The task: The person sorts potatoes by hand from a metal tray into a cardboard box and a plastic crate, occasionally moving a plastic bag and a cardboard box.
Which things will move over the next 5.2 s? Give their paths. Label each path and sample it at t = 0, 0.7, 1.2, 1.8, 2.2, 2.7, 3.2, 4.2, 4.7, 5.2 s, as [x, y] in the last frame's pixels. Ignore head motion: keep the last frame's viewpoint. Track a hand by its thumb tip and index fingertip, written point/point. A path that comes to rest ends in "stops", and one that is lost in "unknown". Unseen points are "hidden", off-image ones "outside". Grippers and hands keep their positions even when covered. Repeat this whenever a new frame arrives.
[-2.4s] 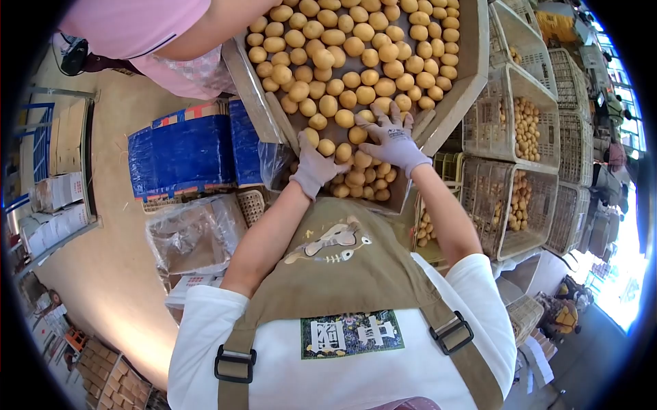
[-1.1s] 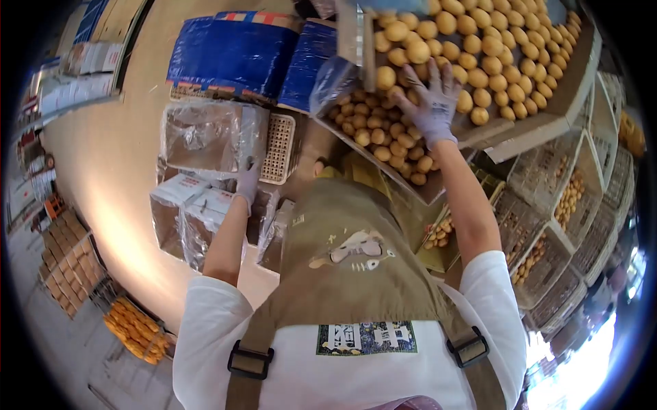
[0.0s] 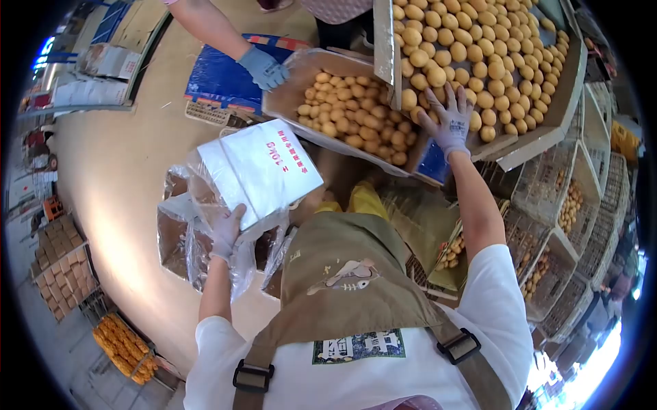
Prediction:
plastic-lined cardboard box: [257, 176] [341, 138] [444, 166] [435, 160] [435, 160] [435, 160] [435, 160] [419, 169] [428, 162] [428, 162]
yellow potato: hidden hidden hidden hidden hidden [494, 99] [492, 241] hidden hidden hidden
left hand: [240, 205]/[240, 216] [416, 185]/[406, 190] [407, 199]/[420, 172] [414, 96]/[430, 114] [406, 95]/[436, 113] [407, 90]/[437, 108] [414, 89]/[440, 105] [410, 92]/[434, 108] [423, 107]/[429, 115] [407, 91]/[424, 109]
right hand: [421, 113]/[427, 92] [422, 111]/[428, 91] [426, 111]/[433, 92] [463, 103]/[469, 89] [438, 147]/[440, 125] [492, 97]/[502, 97] [491, 237]/[503, 230] [435, 207]/[433, 197] [475, 101]/[488, 87] [441, 136]/[443, 115]

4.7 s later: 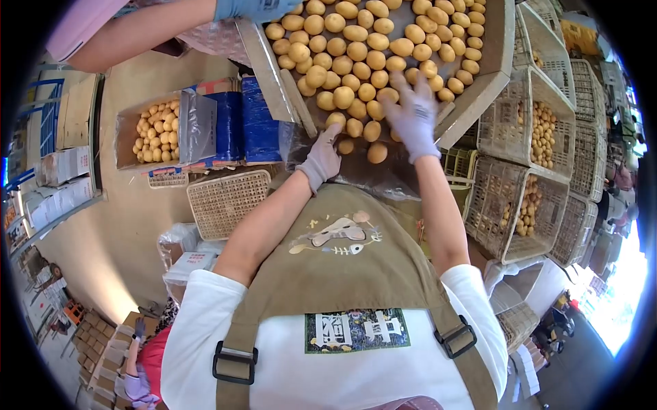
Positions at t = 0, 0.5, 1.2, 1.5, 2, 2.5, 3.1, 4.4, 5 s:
yellow potato: hidden hidden hidden hidden [355, 103] [363, 108] [452, 191] hidden hidden
left hand: [336, 123]/[350, 120] [316, 113]/[343, 116] [327, 120]/[343, 124] [335, 122]/[347, 120] [319, 114]/[352, 114] stops
right hand: [385, 96]/[395, 72] [364, 144]/[359, 122] [378, 114]/[376, 93] [370, 119]/[365, 93] [375, 139]/[368, 120] [361, 123]/[361, 110] [451, 200]/[456, 178] [395, 106]/[390, 83] [519, 113]/[533, 97]

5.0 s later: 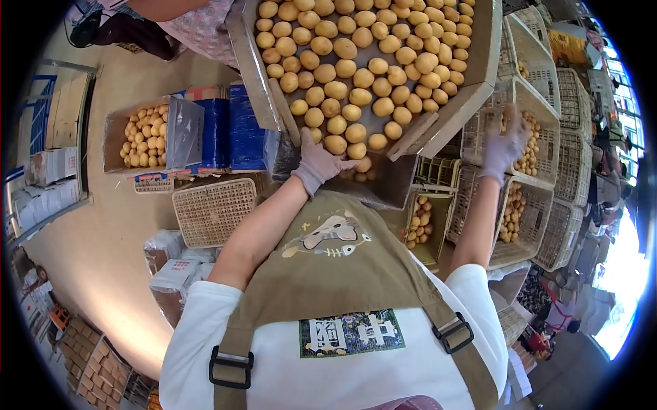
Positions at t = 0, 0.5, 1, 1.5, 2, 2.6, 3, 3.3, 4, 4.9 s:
yellow potato: hidden hidden hidden hidden [393, 92] [420, 102] [448, 217] hidden hidden hidden
left hand: [307, 125]/[341, 126] [308, 123]/[341, 121] [305, 124]/[337, 122] [314, 124]/[342, 123] [303, 121]/[331, 127] [307, 120]/[346, 127] [309, 120]/[343, 126] [307, 122]/[337, 127] [310, 128]/[327, 133] [305, 122]/[332, 126]
right hand: [502, 122]/[516, 106] [395, 115]/[396, 107] [405, 122]/[407, 103] [401, 161]/[409, 141] [387, 89]/[389, 78] [428, 101]/[409, 98] [440, 210]/[444, 213] [381, 131]/[387, 112] [328, 128]/[322, 111] [355, 150]/[356, 116]

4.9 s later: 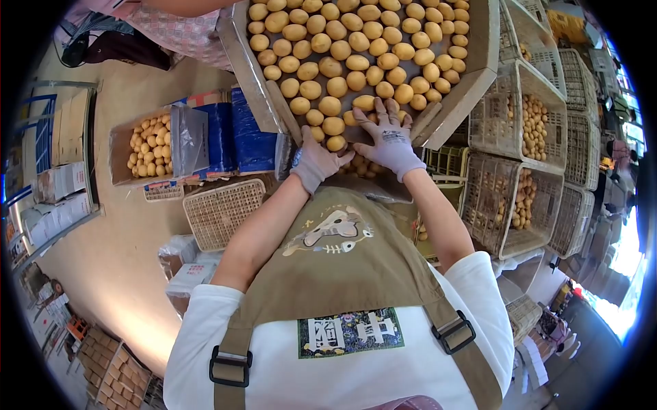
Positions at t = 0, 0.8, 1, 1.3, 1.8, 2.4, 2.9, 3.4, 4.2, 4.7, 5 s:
left hand: [307, 122]/[334, 123] [303, 120]/[333, 122] [324, 128]/[338, 122] [303, 121]/[333, 119] [319, 126]/[328, 128] [308, 122]/[324, 127] [303, 122]/[321, 128] [309, 120]/[329, 125] [323, 136]/[331, 133] [307, 122]/[327, 121] [323, 138]/[328, 131]
right hand: [359, 146]/[357, 112] [354, 124]/[356, 94] [353, 155]/[347, 125] [352, 156]/[348, 126] [363, 113]/[368, 90] [362, 134]/[356, 105] [367, 134]/[365, 110] [363, 104]/[369, 78] [377, 90]/[385, 77] [350, 121]/[347, 104] [365, 132]/[357, 101]

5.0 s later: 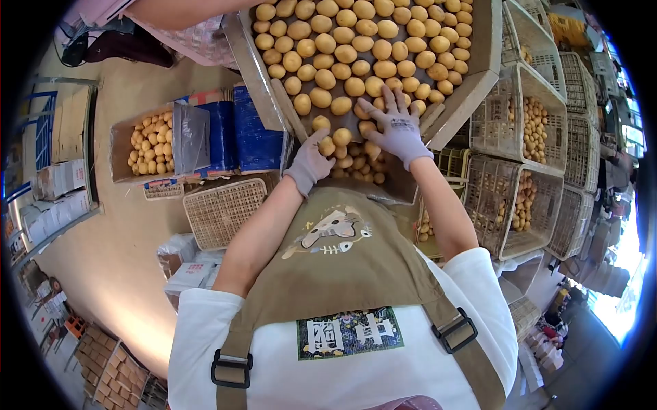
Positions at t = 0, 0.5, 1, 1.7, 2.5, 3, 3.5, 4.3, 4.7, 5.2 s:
yellow potato: hidden hidden hidden hidden hidden hidden [380, 94] [465, 194] hidden hidden
left hand: [326, 137]/[331, 130] [315, 122]/[329, 120] [328, 130]/[331, 126] [303, 120]/[336, 127] [312, 121]/[335, 121] [310, 122]/[333, 121] [307, 120]/[334, 121] [307, 118]/[338, 119] [321, 129]/[329, 132] [317, 114]/[351, 123]

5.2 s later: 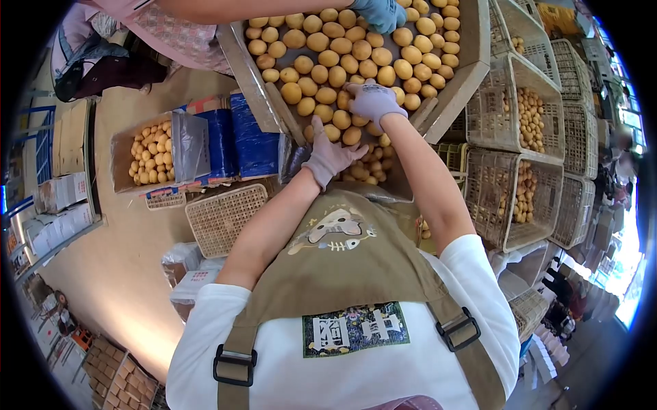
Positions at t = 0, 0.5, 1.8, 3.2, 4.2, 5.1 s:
yellow potato: [351, 89] [546, 113] hidden hidden hidden hidden
yellow potato: hidden hidden hidden hidden [387, 48] [445, 182]
left hand: [311, 115]/[346, 122] [320, 118]/[345, 115] [300, 117]/[333, 117] [299, 120]/[327, 126] [299, 119]/[335, 119] [300, 116]/[338, 115]
right hand: [354, 98]/[349, 87] [462, 108]/[479, 89] [376, 59]/[374, 40] [407, 85]/[410, 70] [376, 59]/[381, 39] [438, 182]/[450, 160]

